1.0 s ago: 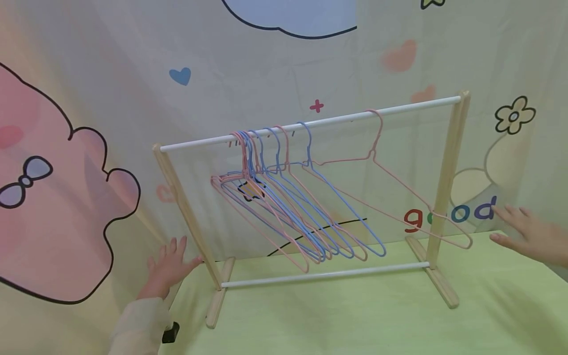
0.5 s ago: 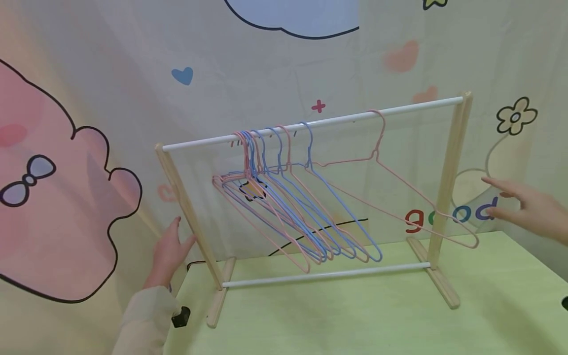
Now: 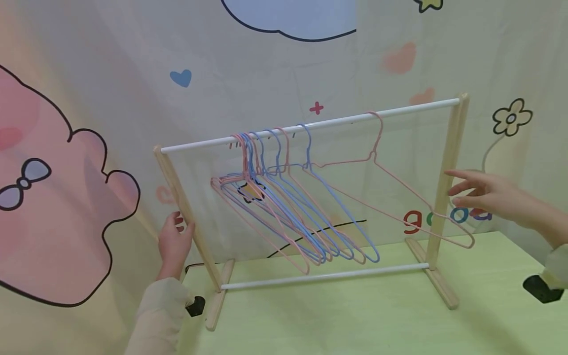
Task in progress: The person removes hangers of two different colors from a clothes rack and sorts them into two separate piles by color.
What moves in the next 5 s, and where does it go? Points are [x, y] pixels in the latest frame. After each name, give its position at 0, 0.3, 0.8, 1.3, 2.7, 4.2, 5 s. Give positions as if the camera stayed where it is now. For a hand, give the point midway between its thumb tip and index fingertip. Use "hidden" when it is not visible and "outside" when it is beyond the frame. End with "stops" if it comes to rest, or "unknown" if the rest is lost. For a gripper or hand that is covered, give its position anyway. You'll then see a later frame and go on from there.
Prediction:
pink wire hanger: [386, 184] [386, 184] [384, 186] [391, 176] [444, 273] [426, 324] [427, 331]
right hand: [440, 185] [425, 187] [408, 199] [420, 199] [471, 278] [479, 334] unknown

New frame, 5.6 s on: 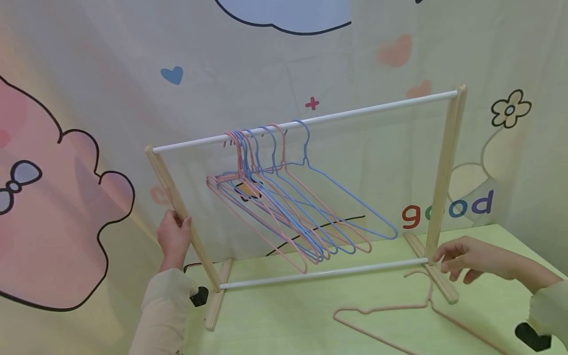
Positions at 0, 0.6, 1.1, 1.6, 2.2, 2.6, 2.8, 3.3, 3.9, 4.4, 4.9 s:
blue wire hanger: [320, 188] [320, 188] [320, 191] [320, 181] [351, 179] [371, 193] [377, 207] [376, 242] [357, 279] [326, 308] [299, 325]
right hand: [431, 260] [388, 214] [360, 206] [361, 208] [399, 208] [420, 220] [428, 230] [427, 257] [409, 286] [382, 305] [357, 319]

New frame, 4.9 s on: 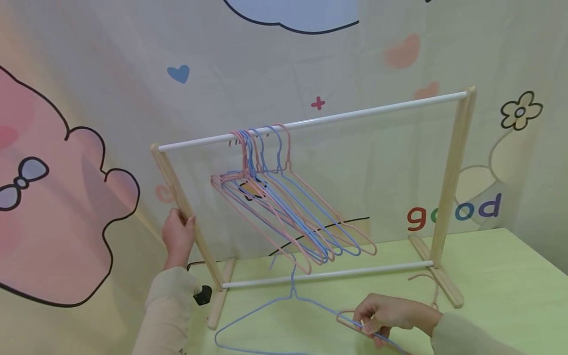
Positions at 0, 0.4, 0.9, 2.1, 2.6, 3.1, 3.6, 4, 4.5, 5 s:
blue wire hanger: [302, 326] [289, 335] [284, 339] stops
pink wire hanger: [304, 196] [304, 196] [304, 196] [304, 196] [304, 196] [304, 196] [304, 196] [303, 197] [308, 184] [342, 185]
right hand: [361, 322] [348, 328] [339, 330] [346, 286] [362, 250] [358, 220] [338, 207] [327, 210] [339, 202] [374, 202]

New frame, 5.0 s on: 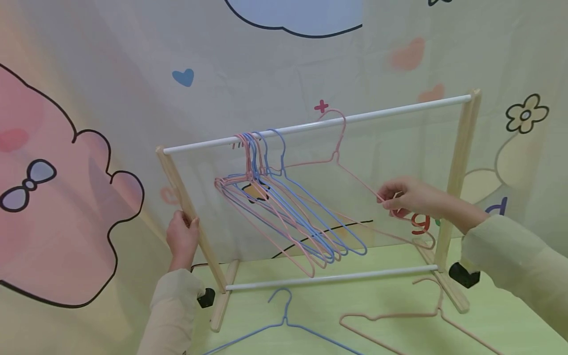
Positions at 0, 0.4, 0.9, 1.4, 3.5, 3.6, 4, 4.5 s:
pink wire hanger: [345, 187] [370, 187] [396, 179] [413, 204] [435, 329] [435, 330] stops
right hand: [377, 205] [402, 203] [434, 195] [453, 218] [488, 334] [487, 335] unknown

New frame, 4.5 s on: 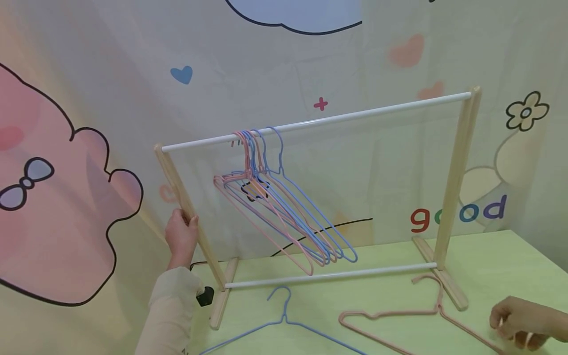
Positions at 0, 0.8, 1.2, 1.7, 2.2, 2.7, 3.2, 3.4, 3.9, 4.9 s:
blue wire hanger: [292, 201] [292, 201] [292, 201] [292, 201] [294, 203] [301, 189] [330, 197] [340, 200] [357, 224] [337, 292]
right hand: [484, 321] [393, 246] [364, 230] [335, 216] [323, 219] [334, 212] [370, 218] [382, 223] [398, 245] [382, 299]

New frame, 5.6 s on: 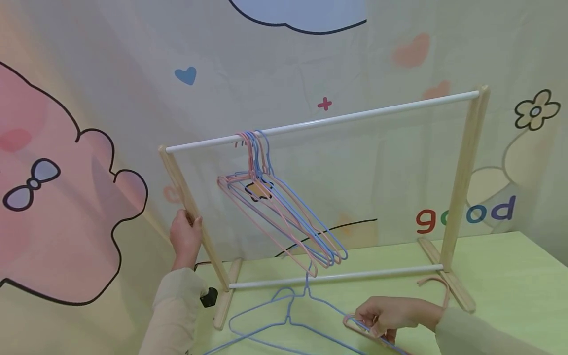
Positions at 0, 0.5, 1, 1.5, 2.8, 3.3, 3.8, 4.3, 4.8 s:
blue wire hanger: [315, 324] [287, 335] [284, 337] [289, 339] stops
blue wire hanger: [284, 202] [284, 202] [284, 202] [284, 202] [284, 202] [284, 203] [297, 188] [327, 192] [344, 217]
right hand: [370, 321] [346, 333] [338, 334] [341, 335] [329, 220] [317, 222] [332, 216] [369, 221] [388, 239]

